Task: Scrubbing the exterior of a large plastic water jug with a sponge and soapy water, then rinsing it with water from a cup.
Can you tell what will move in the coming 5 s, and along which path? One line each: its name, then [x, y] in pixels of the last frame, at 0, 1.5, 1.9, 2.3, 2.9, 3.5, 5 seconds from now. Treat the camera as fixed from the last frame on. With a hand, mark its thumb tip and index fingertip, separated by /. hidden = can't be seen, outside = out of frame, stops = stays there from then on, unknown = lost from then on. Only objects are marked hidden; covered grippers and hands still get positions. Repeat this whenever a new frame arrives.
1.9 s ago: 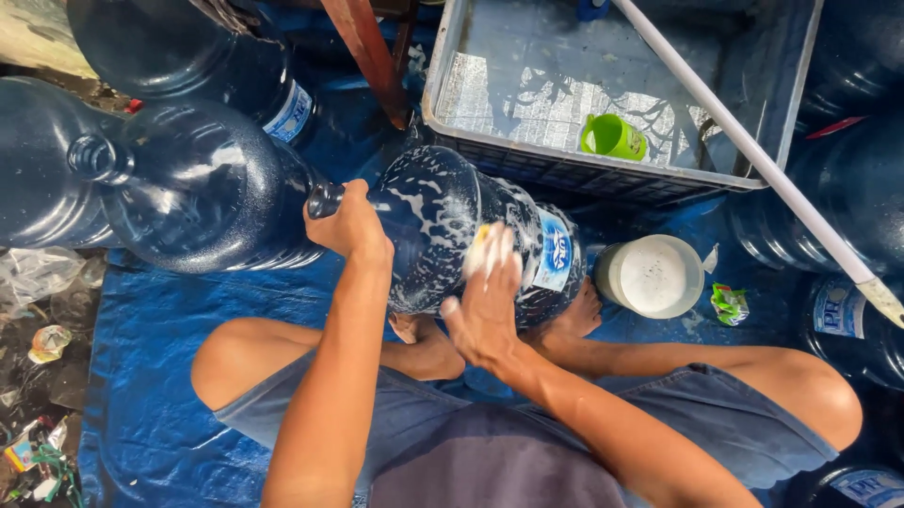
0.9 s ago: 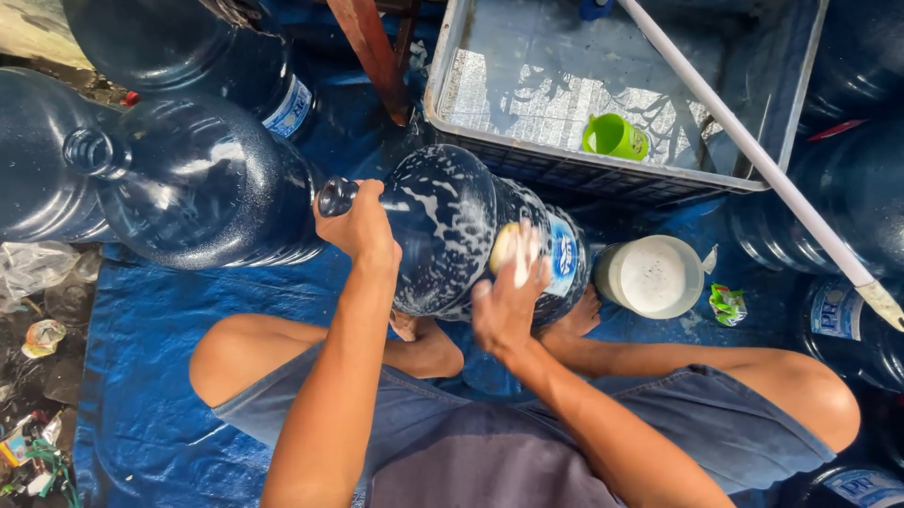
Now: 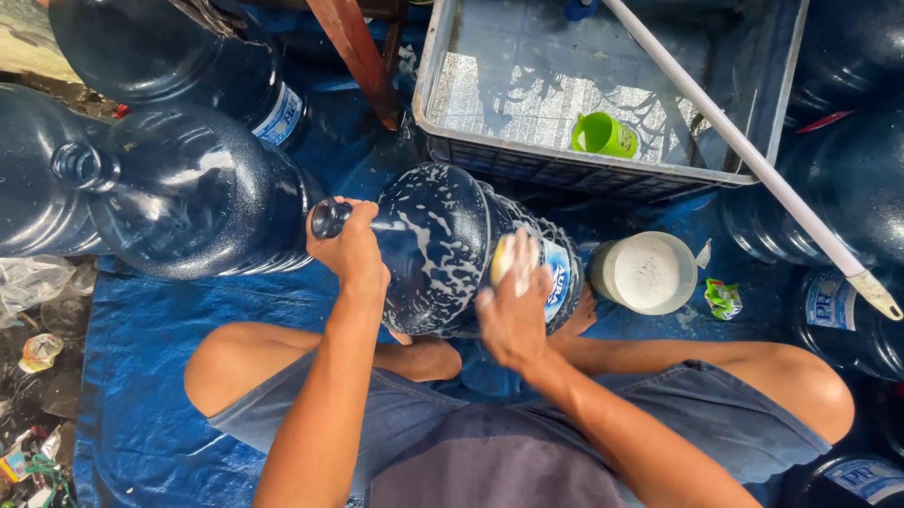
yellow sponge: [504, 258] [461, 298] [494, 193] [477, 284] [488, 224] [495, 188] [484, 193]
left hand: [373, 205]/[342, 202] [344, 198]/[319, 202] [387, 216]/[352, 208] [359, 214]/[326, 219] [372, 223]/[341, 221] [403, 239]/[366, 220] [383, 219]/[352, 217]
right hand: [484, 290]/[512, 236] [450, 335]/[457, 286] [510, 199]/[496, 181] [460, 328]/[484, 263] [485, 251]/[485, 212] [495, 183]/[483, 180] [487, 206]/[480, 185]

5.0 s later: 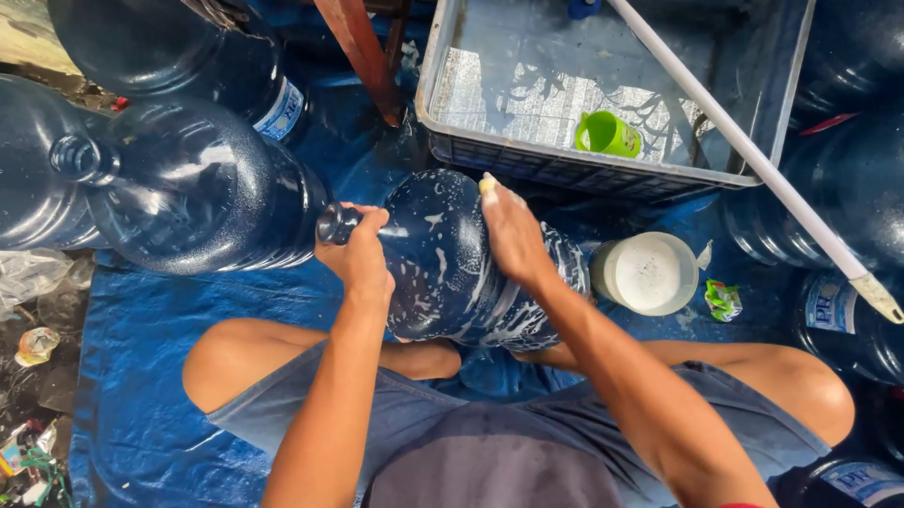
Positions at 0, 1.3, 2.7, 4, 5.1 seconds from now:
large soapy blue water jug: [455, 258] [456, 246] [452, 258] [464, 278] [454, 275]
yellow sponge: [489, 186] [523, 222] [504, 229] [486, 188] [490, 203]
left hand: [387, 210]/[357, 207] [368, 205]/[338, 210] [355, 206]/[325, 210] [405, 232]/[375, 220] [367, 233]/[339, 229]
right hand: [492, 199]/[485, 179] [519, 241]/[521, 224] [502, 247]/[509, 209] [472, 183]/[472, 195] [488, 197]/[475, 209]

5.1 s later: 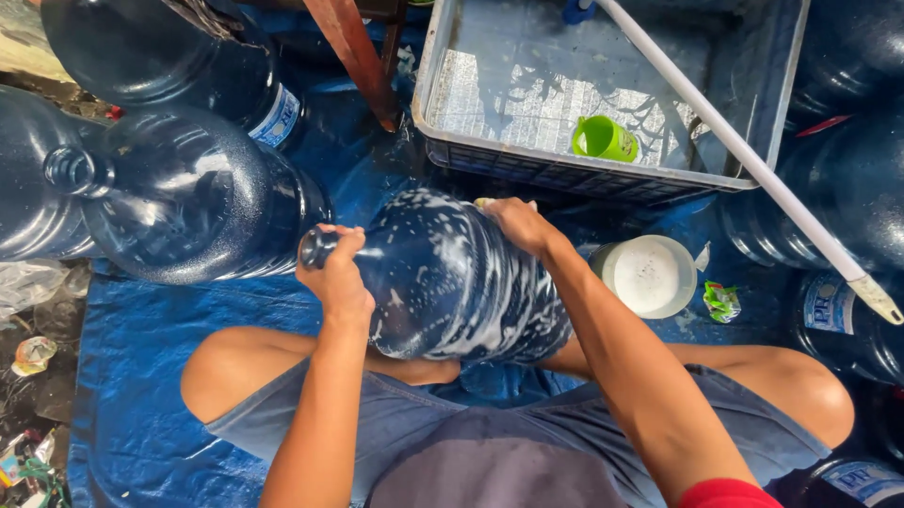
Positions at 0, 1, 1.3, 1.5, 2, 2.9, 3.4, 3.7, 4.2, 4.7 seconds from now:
yellow sponge: [484, 205] [511, 244] [510, 231] [475, 194] [489, 236] [525, 280] [626, 273] [618, 244] [500, 221] [501, 233]
left hand: [362, 235]/[334, 231] [365, 211]/[323, 219] [376, 230]/[343, 223] [392, 229]/[363, 217] [368, 218]/[332, 211] [365, 220]/[328, 217] [372, 241]/[332, 216] [355, 215]/[320, 221] [368, 225]/[338, 219] [375, 231]/[347, 219]
right hand: [482, 199]/[470, 211] [512, 267]/[513, 230] [520, 242]/[507, 224] [457, 182]/[462, 199] [480, 261]/[492, 220] [543, 309]/[523, 274] [630, 279]/[642, 276] [629, 255]/[619, 246] [519, 237]/[507, 237] [523, 249]/[510, 251]

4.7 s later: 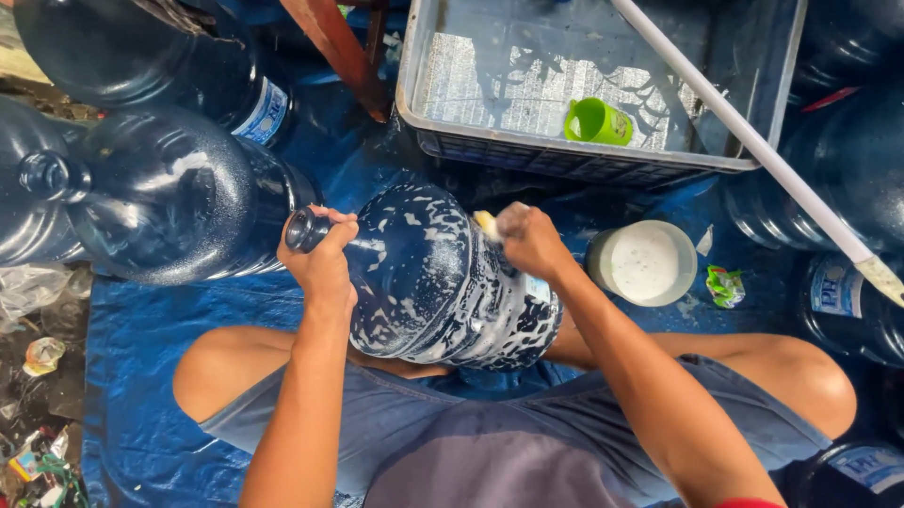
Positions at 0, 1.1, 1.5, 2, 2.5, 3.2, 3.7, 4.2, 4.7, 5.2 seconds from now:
large soapy blue water jug: [435, 277] [428, 260] [434, 253] [435, 253] [440, 268] [449, 283] [450, 255] [448, 260] [448, 258] [446, 266]
yellow sponge: [487, 223] [451, 235] [445, 284] [472, 257] [464, 241] [428, 205] [448, 291] [502, 268] [524, 252] [505, 281]
left hand: [359, 225]/[330, 213] [360, 204]/[331, 200] [365, 203]/[339, 201] [360, 198]/[331, 197] [391, 206]/[365, 200] [414, 188]/[399, 190] [396, 189]/[376, 192] [378, 197]/[350, 190] [355, 187]/[309, 200] [343, 206]/[306, 210]
right hand: [510, 239]/[498, 241] [466, 276]/[436, 249] [461, 321]/[422, 300] [477, 270]/[463, 262] [474, 261]/[453, 254] [438, 210]/[426, 207] [446, 325]/[440, 327] [501, 279]/[499, 285] [518, 264]/[517, 261] [500, 297]/[491, 298]

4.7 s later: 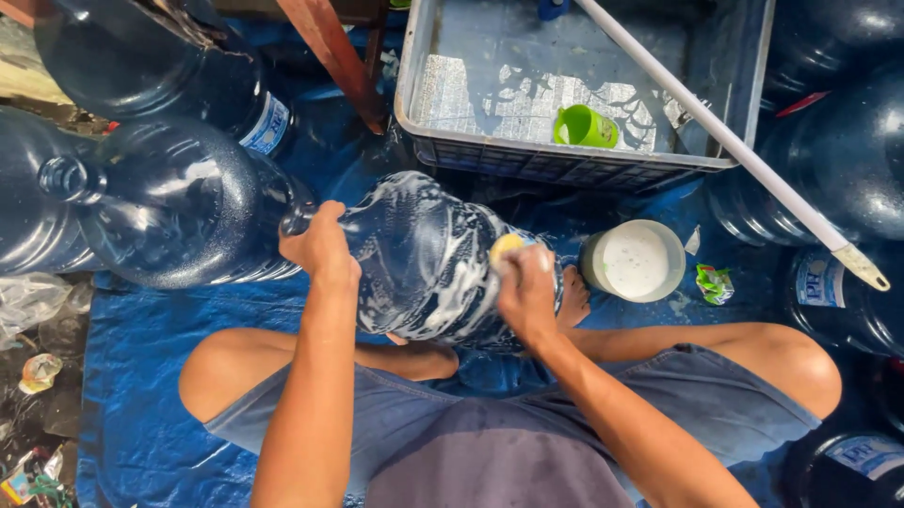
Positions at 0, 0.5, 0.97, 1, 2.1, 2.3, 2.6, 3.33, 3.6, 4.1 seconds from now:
large soapy blue water jug: [435, 261] [433, 270] [436, 259] [433, 259] [430, 264] [430, 274] [442, 271] [439, 281] stops
yellow sponge: [507, 251] [490, 280] [498, 271] [500, 267] [491, 210] [508, 272] [520, 232] [504, 235] [487, 219] [488, 232]
left hand: [342, 194]/[297, 208] [331, 213]/[295, 218] [338, 233]/[307, 226] [336, 235]/[305, 228] [343, 219]/[314, 219] [336, 222]/[303, 228] [383, 259]/[349, 243] [367, 265]/[339, 244] [360, 256]/[331, 237] [358, 268]/[330, 245]
right hand: [502, 263]/[500, 260] [485, 295]/[476, 296] [497, 293]/[489, 283] [501, 295]/[491, 284] [495, 226]/[492, 214] [506, 296]/[498, 287] [522, 252]/[518, 240] [516, 258]/[499, 245] [503, 233]/[479, 226] [512, 249]/[489, 251]

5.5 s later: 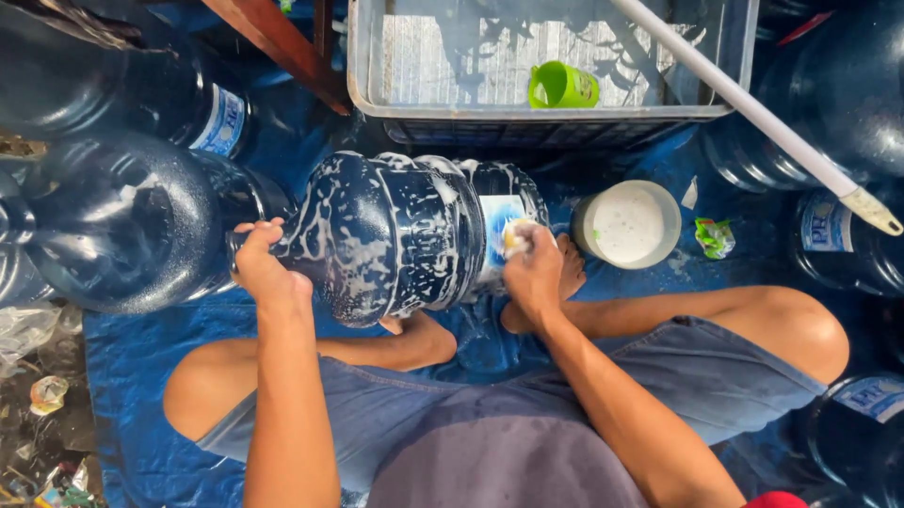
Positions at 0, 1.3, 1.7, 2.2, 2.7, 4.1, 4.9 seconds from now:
large soapy blue water jug: [410, 237] [400, 250] [406, 256] [402, 250] [402, 254] [404, 241] [404, 256]
yellow sponge: [517, 236] [485, 207] [499, 259] [487, 195] [501, 203] [506, 232] [518, 250]
left hand: [279, 229]/[250, 230] [287, 245]/[255, 239] [282, 209]/[258, 225] [311, 236]/[271, 225] [301, 249]/[258, 236] [291, 228]/[257, 236] [310, 236]/[271, 234]
right hand: [520, 252]/[515, 235] [490, 216]/[483, 205] [498, 274]/[488, 265] [493, 205]/[483, 202] [505, 209]/[503, 201] [498, 247]/[493, 239] [522, 263]/[513, 255]

